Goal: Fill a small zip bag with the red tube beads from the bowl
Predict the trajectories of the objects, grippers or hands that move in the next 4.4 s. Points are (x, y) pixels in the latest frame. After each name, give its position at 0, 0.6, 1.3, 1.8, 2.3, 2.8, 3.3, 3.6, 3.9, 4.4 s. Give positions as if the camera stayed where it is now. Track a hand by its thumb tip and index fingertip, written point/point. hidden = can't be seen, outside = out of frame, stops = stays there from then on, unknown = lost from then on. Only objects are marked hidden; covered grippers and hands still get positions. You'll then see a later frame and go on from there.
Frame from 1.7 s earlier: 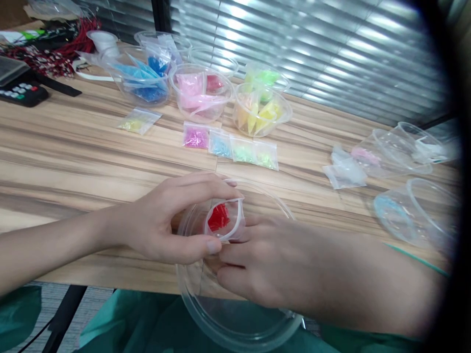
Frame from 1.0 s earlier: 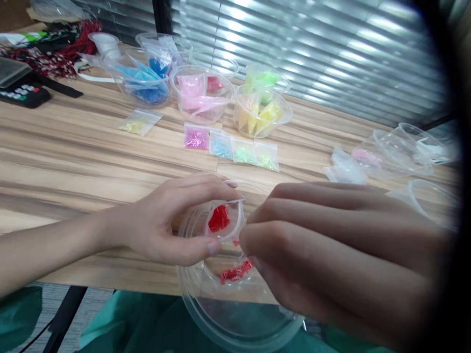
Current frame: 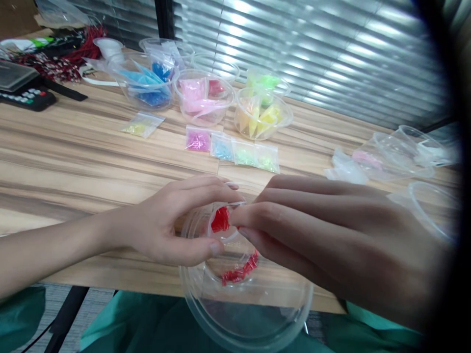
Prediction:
left hand: (217, 255)/(252, 206) (216, 255)/(253, 207) (216, 252)/(248, 203) (217, 261)/(251, 207) (219, 253)/(249, 209) (216, 252)/(245, 204) (218, 244)/(245, 207) (219, 252)/(247, 205) (218, 246)/(247, 208) (219, 256)/(250, 209)
right hand: (246, 226)/(255, 248) (252, 220)/(260, 246) (261, 274)/(258, 291) (225, 248)/(220, 253) (220, 245)/(204, 246) (246, 292)/(253, 319) (261, 213)/(235, 241) (259, 211)/(239, 233) (264, 255)/(256, 272) unknown

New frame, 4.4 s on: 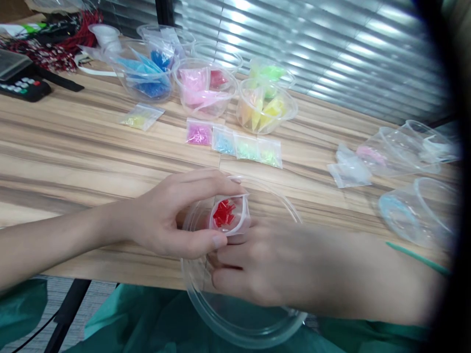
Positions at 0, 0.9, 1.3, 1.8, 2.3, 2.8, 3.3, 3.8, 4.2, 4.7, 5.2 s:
small zip bag with red beads: (228, 215) (228, 215) (227, 217) (225, 217) (223, 217) (222, 216) (219, 218) (227, 218) stops
left hand: (221, 251)/(253, 203) (221, 249)/(251, 205) (219, 250)/(251, 205) (218, 239)/(252, 201) (222, 242)/(251, 203) (222, 239)/(257, 209) (218, 239)/(252, 209) (220, 248)/(255, 208) (219, 249)/(255, 210) (219, 249)/(255, 208) (219, 245)/(254, 204)

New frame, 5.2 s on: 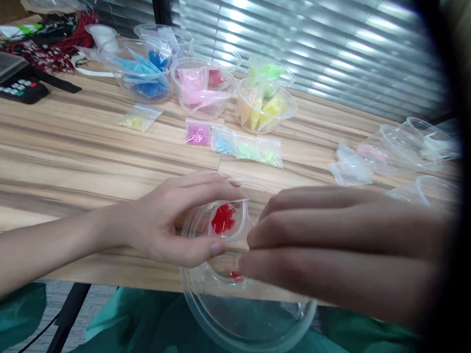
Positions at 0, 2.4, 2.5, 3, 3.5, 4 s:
small zip bag with red beads: (227, 220) (227, 220) (227, 220) (226, 220) (225, 220) (217, 215)
left hand: (218, 247)/(254, 205) (219, 254)/(256, 212) (218, 254)/(256, 212) (219, 261)/(257, 209) (217, 257)/(253, 202) (221, 248)/(246, 207)
right hand: (264, 261)/(260, 281) (250, 266)/(248, 290) (248, 268)/(247, 292) unknown

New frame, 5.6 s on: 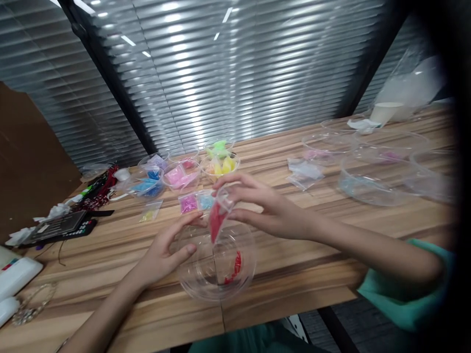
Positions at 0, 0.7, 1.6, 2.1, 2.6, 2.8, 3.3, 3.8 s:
small zip bag with red beads: (219, 216) (261, 214) (265, 230) (265, 229) (266, 228) stops
left hand: (193, 244)/(199, 214) (234, 244)/(236, 255) (245, 243)/(251, 253) (237, 240)/(242, 264) unknown
right hand: (230, 217)/(222, 215) (263, 224)/(265, 215) (270, 267)/(252, 206) (270, 265)/(249, 208) (271, 263)/(253, 207) (275, 262)/(258, 202) stops

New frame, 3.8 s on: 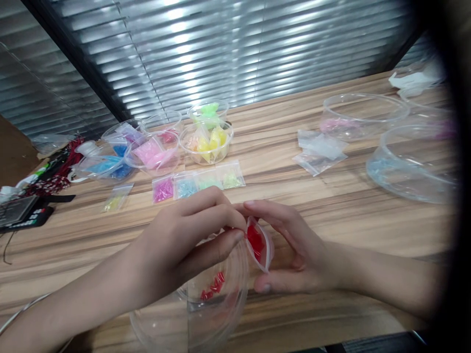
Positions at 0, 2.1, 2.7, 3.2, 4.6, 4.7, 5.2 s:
left hand: (229, 236)/(237, 242) (219, 236)/(237, 248) (230, 239)/(245, 250) (235, 237)/(246, 249) (211, 250)/(223, 260) (217, 261)/(222, 272) (229, 245)/(236, 266)
right hand: (259, 295)/(249, 205) (262, 289)/(242, 213) (257, 295)/(238, 211) (255, 297)/(237, 209) (255, 283)/(235, 212) stops

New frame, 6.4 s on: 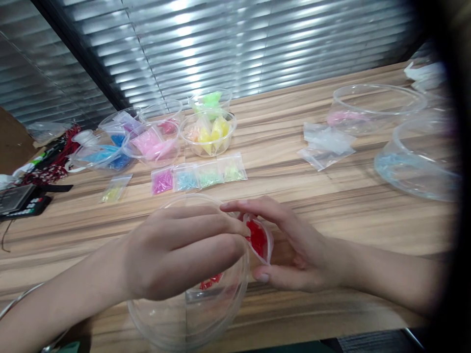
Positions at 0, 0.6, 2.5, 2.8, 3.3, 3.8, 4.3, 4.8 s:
left hand: (231, 258)/(236, 278) (244, 256)/(247, 270) unknown

